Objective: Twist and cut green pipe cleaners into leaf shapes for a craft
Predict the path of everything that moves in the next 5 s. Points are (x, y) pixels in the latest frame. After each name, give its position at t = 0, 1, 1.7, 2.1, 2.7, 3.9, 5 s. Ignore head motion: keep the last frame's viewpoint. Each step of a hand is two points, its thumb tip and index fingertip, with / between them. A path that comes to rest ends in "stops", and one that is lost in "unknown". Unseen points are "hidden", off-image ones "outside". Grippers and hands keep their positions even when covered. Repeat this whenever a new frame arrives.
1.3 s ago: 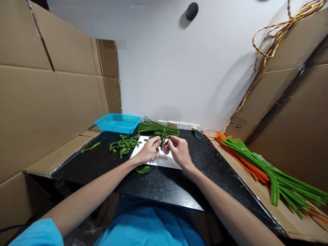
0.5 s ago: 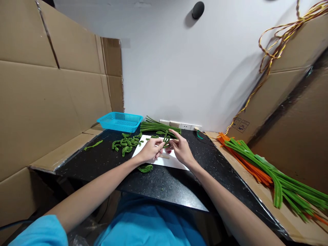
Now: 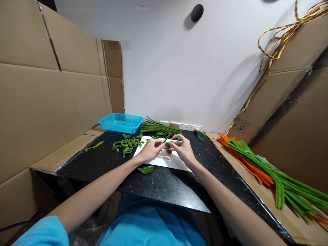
left hand: (167, 144)/(163, 151) (166, 141)/(161, 146) (165, 142)/(162, 144) (166, 139)/(163, 141) (170, 142)/(169, 144) (169, 142)/(165, 145) (168, 143)/(168, 147)
right hand: (167, 142)/(171, 138) (169, 144)/(169, 145) (170, 141)/(170, 144) (170, 139)/(171, 140) (169, 139)/(168, 141) stops

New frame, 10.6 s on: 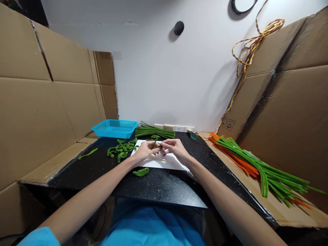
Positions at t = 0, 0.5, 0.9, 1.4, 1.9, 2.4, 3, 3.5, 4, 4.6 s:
left hand: (163, 149)/(160, 148) (164, 149)/(162, 149) (164, 149)/(162, 141) (162, 147)/(161, 144) (162, 145)/(161, 149) (162, 146)/(160, 148) (162, 146)/(159, 152) (162, 146)/(160, 150) stops
right hand: (160, 144)/(160, 146) (159, 146)/(159, 145) (166, 144)/(158, 142) (163, 148)/(161, 148) (162, 147)/(159, 146) (163, 149)/(157, 146) (164, 148)/(164, 149) (164, 148)/(165, 151) (163, 148)/(162, 150) (162, 146)/(160, 145)

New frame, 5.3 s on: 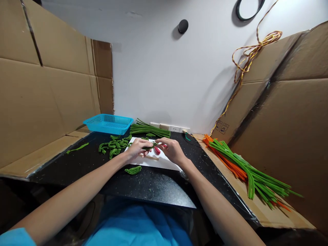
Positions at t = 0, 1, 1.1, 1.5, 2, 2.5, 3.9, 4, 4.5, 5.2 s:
left hand: (155, 144)/(153, 149) (156, 150)/(158, 152) (154, 153)/(156, 154) (154, 145)/(155, 147) (155, 145)/(155, 148) (152, 150)/(153, 152) stops
right hand: (157, 145)/(154, 144) (155, 148)/(160, 153) (155, 149)/(160, 153) (156, 142)/(155, 142) (156, 145)/(153, 148) (154, 147)/(157, 153) (157, 149)/(157, 151) (158, 148)/(158, 152) (156, 148)/(158, 154) (157, 149)/(155, 149)

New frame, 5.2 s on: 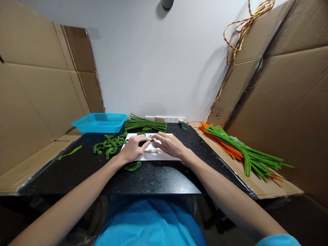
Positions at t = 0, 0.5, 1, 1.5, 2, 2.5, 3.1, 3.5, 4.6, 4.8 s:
green pipe cleaner leaf: (146, 143) (152, 141) (146, 142) (148, 141) (154, 135) (154, 137) (153, 138) (153, 134) (154, 139) (153, 140)
left hand: (151, 142)/(152, 144) (151, 145)/(154, 146) (153, 142)/(154, 146) (151, 142)/(153, 144) (158, 138)/(158, 136) (155, 133)/(155, 143) (155, 137)/(157, 137) (154, 133)/(151, 136) (155, 139)/(153, 139) (156, 140)/(154, 142)
right hand: (154, 143)/(153, 142) (154, 141)/(157, 147) (155, 142)/(154, 145) (152, 138)/(155, 146) (159, 133)/(162, 140) (156, 136)/(158, 140) (156, 136)/(160, 142) (155, 134)/(157, 140) (152, 139)/(154, 145) (153, 140)/(154, 145)

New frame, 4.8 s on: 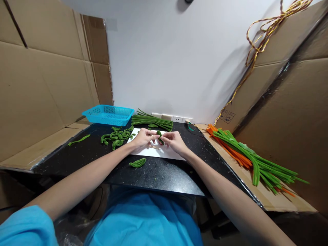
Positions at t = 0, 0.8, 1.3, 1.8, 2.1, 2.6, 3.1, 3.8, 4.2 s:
left hand: (163, 137)/(160, 139) (163, 135)/(158, 138) (161, 134)/(158, 137) (161, 131)/(158, 134) (161, 130)/(157, 133) (161, 131)/(158, 135) (162, 132)/(160, 136) (161, 136)/(156, 141) (163, 133)/(157, 140)
right hand: (160, 137)/(160, 142) (161, 136)/(159, 141) (161, 137)/(159, 141) (163, 132)/(160, 133) (161, 134)/(160, 138) (162, 134)/(161, 134) (161, 135)/(160, 135) (162, 133)/(162, 140) (162, 129)/(163, 136)

